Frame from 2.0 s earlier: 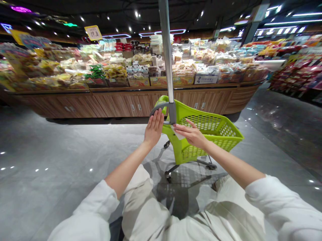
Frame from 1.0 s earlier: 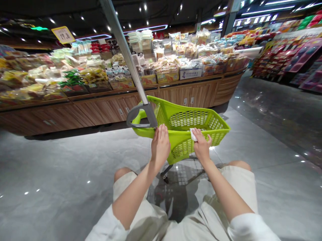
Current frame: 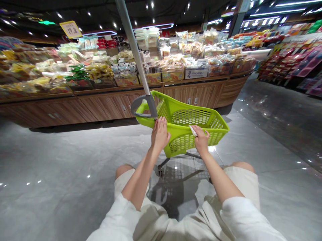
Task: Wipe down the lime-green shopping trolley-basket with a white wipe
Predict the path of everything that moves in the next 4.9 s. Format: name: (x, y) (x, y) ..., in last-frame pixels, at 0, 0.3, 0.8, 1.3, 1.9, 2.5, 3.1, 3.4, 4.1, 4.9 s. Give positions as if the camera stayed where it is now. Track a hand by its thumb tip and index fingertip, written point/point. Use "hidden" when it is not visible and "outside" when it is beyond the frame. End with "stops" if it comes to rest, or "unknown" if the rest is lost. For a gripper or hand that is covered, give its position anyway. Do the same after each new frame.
white wipe: (193, 131) (178, 126) (194, 131) (183, 132) (186, 132) (188, 132) (190, 132) (175, 131) (173, 130) (187, 132)
right hand: (198, 137)/(191, 127) (183, 131)/(177, 121) (198, 137)/(192, 126) (188, 138)/(181, 126) (191, 138)/(184, 126) (192, 138)/(186, 126) (195, 139)/(188, 127) (182, 136)/(174, 125) (177, 134)/(169, 124) (192, 137)/(185, 126)

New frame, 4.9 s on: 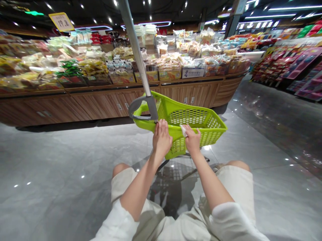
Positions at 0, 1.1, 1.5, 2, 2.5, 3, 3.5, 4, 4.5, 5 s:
lime-green shopping trolley-basket: (181, 125) (188, 123) (190, 121) (187, 122) (187, 123) (186, 122) (187, 122) (186, 122) (192, 121) (209, 117)
white wipe: (184, 131) (181, 126) (181, 123) (188, 126) (194, 128) (192, 128) (181, 127) (177, 126) (194, 127) (209, 122)
left hand: (169, 136)/(167, 122) (177, 131)/(175, 118) (179, 129)/(176, 116) (177, 131)/(174, 118) (177, 132)/(174, 119) (177, 130)/(174, 118) (176, 129)/(174, 118) (175, 130)/(173, 119) (182, 129)/(179, 117) (198, 122)/(196, 112)
right hand: (189, 136)/(182, 125) (185, 131)/(178, 121) (185, 128)/(179, 119) (192, 131)/(185, 122) (197, 133)/(191, 123) (196, 133)/(189, 123) (186, 132)/(179, 122) (179, 129)/(172, 121) (198, 131)/(190, 122) (212, 127)/(206, 118)

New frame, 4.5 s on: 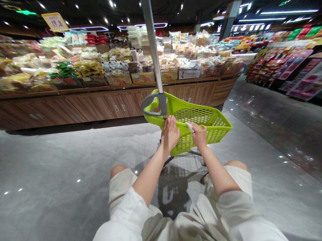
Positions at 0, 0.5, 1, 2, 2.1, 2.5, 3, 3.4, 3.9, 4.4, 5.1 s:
lime-green shopping trolley-basket: (188, 122) (205, 117) (208, 117) (194, 121) (192, 122) (191, 122) (189, 123) stops
white wipe: (190, 127) (205, 122) (207, 121) (180, 123) (186, 126) (180, 125) (190, 129) (192, 130) (186, 128) (179, 127) (195, 130)
left hand: (179, 129)/(176, 118) (195, 123)/(192, 112) (196, 121)/(195, 111) (179, 126)/(179, 116) (179, 126)/(177, 116) (177, 127)/(177, 116) (176, 129)/(175, 117) (175, 129)/(173, 118) (176, 130)/(175, 118) stops
right hand: (194, 131)/(187, 123) (208, 127)/(203, 118) (210, 127)/(204, 117) (183, 127)/(177, 118) (191, 132)/(185, 121) (184, 130)/(178, 120) (194, 134)/(188, 124) (197, 137)/(190, 126) (191, 134)/(184, 124) (183, 132)/(177, 121) (199, 137)/(193, 126)

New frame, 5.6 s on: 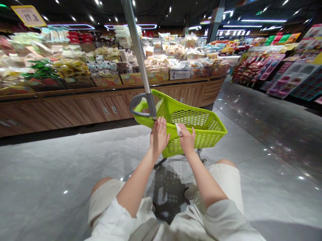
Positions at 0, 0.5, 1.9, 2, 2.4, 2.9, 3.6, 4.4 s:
white wipe: (179, 129) (171, 127) (193, 133) (189, 131) (175, 131) (166, 129) (168, 130) (186, 133)
left hand: (170, 133)/(166, 119) (169, 133)/(166, 120) (169, 134)/(164, 121) (169, 134)/(163, 121) (167, 134)/(164, 121) (165, 134)/(164, 121) (164, 136)/(163, 121) (165, 137)/(162, 121)
right hand: (184, 135)/(178, 124) (176, 133)/(169, 123) (196, 138)/(190, 128) (192, 137)/(187, 127) (181, 137)/(174, 125) (169, 133)/(162, 123) (173, 136)/(166, 124) (190, 139)/(184, 128)

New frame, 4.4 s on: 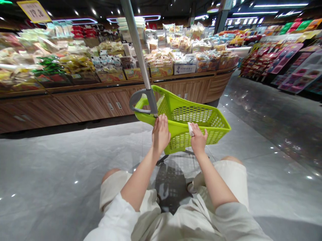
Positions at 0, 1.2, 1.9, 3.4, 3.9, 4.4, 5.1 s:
lime-green shopping trolley-basket: (182, 120) (182, 120) (181, 120) (181, 120) (173, 119) (169, 119) (168, 119)
white wipe: (191, 129) (177, 125) (180, 127) (206, 131) (195, 131) (197, 131) (188, 131)
left hand: (169, 132)/(167, 116) (170, 131)/(168, 116) (169, 131)/(167, 116) (165, 130)/(167, 116) (184, 135)/(186, 121) (187, 137)/(188, 124) (187, 137)/(187, 124)
right hand: (194, 135)/(189, 124) (182, 131)/(175, 120) (186, 132)/(179, 121) (210, 136)/(204, 126) (200, 137)/(194, 125) (202, 134)/(197, 126) (193, 134)/(188, 124)

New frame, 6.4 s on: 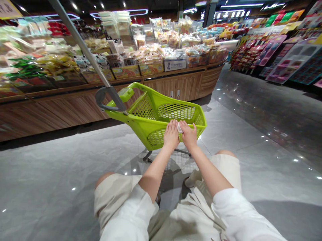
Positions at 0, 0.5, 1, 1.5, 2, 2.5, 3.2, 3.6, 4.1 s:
white wipe: (180, 127) (180, 127) (201, 129) (198, 128) (181, 128) (177, 129) (177, 128) (199, 130) (199, 130)
right hand: (184, 132)/(177, 123) (185, 130)/(180, 122) (204, 135)/(201, 124) (203, 135)/(196, 124) (187, 134)/(179, 124) (184, 133)/(177, 123) (182, 133)/(174, 123) (201, 135)/(197, 125) (203, 137)/(197, 125)

